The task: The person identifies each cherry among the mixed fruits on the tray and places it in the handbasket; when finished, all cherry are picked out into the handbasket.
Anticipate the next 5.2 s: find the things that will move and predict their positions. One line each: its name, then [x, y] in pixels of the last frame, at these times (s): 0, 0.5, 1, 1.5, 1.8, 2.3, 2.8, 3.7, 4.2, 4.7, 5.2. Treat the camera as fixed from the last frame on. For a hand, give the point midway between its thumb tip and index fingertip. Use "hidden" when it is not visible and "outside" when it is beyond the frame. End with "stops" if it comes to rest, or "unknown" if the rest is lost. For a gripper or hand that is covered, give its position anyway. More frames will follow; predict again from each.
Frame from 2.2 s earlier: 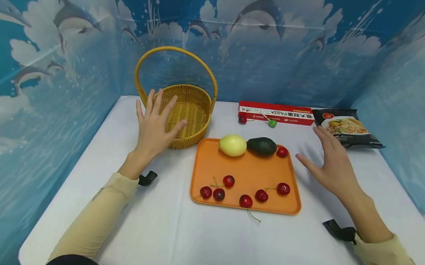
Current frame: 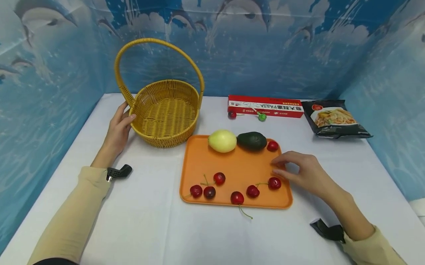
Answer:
dark red cherry: [274, 183] [274, 183] [274, 179] [270, 167] [257, 151] [221, 121] [189, 114] [150, 131] stops
right hand: [279, 169] [276, 175] [274, 182] [273, 170] [260, 153] [223, 123] [190, 115] [211, 143] [220, 161] [218, 180] [220, 181]

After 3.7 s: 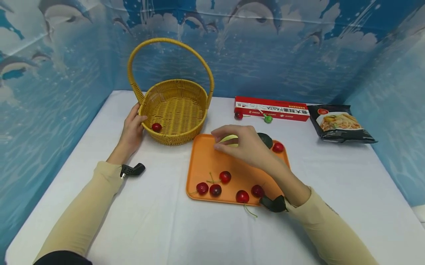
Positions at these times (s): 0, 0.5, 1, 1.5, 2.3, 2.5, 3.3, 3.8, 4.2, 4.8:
red cherry with dark patch: [225, 177] [225, 177] [224, 176] [224, 176] [222, 170] [223, 168] [199, 120] [165, 123] stops
right hand: [219, 142] [227, 161] [224, 179] [226, 179] [226, 172] [225, 170] [203, 121] [204, 134] [207, 163] [210, 185]

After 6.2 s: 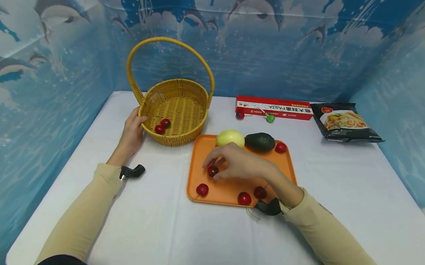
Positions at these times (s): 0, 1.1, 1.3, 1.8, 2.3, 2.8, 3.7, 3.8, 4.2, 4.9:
very dark cherry: [212, 172] [161, 132] stops
dark red cherry: [202, 190] [202, 190] [202, 190] [202, 190] [202, 190] [201, 190] [198, 184] [198, 182] [198, 165] [186, 125]
right hand: [215, 174] [189, 121] [194, 130] [200, 166] [203, 187] [204, 194] [201, 188] [201, 186] [201, 168] [192, 121]

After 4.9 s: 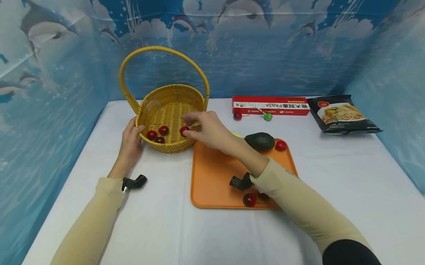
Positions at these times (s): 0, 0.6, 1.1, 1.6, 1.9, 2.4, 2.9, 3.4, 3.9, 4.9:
dark red cherry: [264, 197] [264, 197] [264, 197] [264, 193] [262, 189] [261, 186] [262, 185] [257, 177] [238, 158] [189, 115]
right hand: [190, 127] [236, 155] [260, 179] [266, 189] [266, 188] [265, 186] [265, 186] [261, 179] [242, 161] [195, 110]

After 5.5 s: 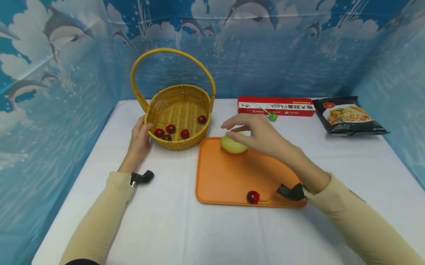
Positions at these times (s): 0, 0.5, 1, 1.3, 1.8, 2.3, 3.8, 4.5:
red cherry with long stem: [253, 197] [253, 197] [253, 197] [253, 197] [251, 188] [250, 186] [210, 116] [175, 138]
right hand: [231, 132] [253, 158] [255, 176] [255, 190] [254, 189] [254, 186] [214, 117] [215, 115]

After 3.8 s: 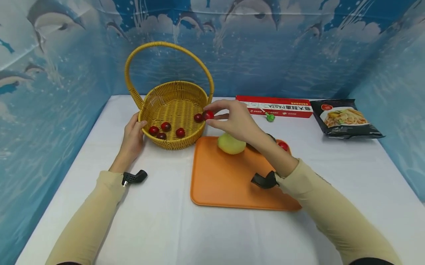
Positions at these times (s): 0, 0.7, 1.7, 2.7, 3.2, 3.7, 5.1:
red cherry with long stem: [208, 116] [171, 138] stops
bright red cherry: [283, 146] [283, 146] [283, 146] [283, 148] [285, 146] [284, 135] [182, 130]
right hand: [212, 116] [213, 115] [284, 126] [286, 147] [289, 146] [288, 136] [213, 118]

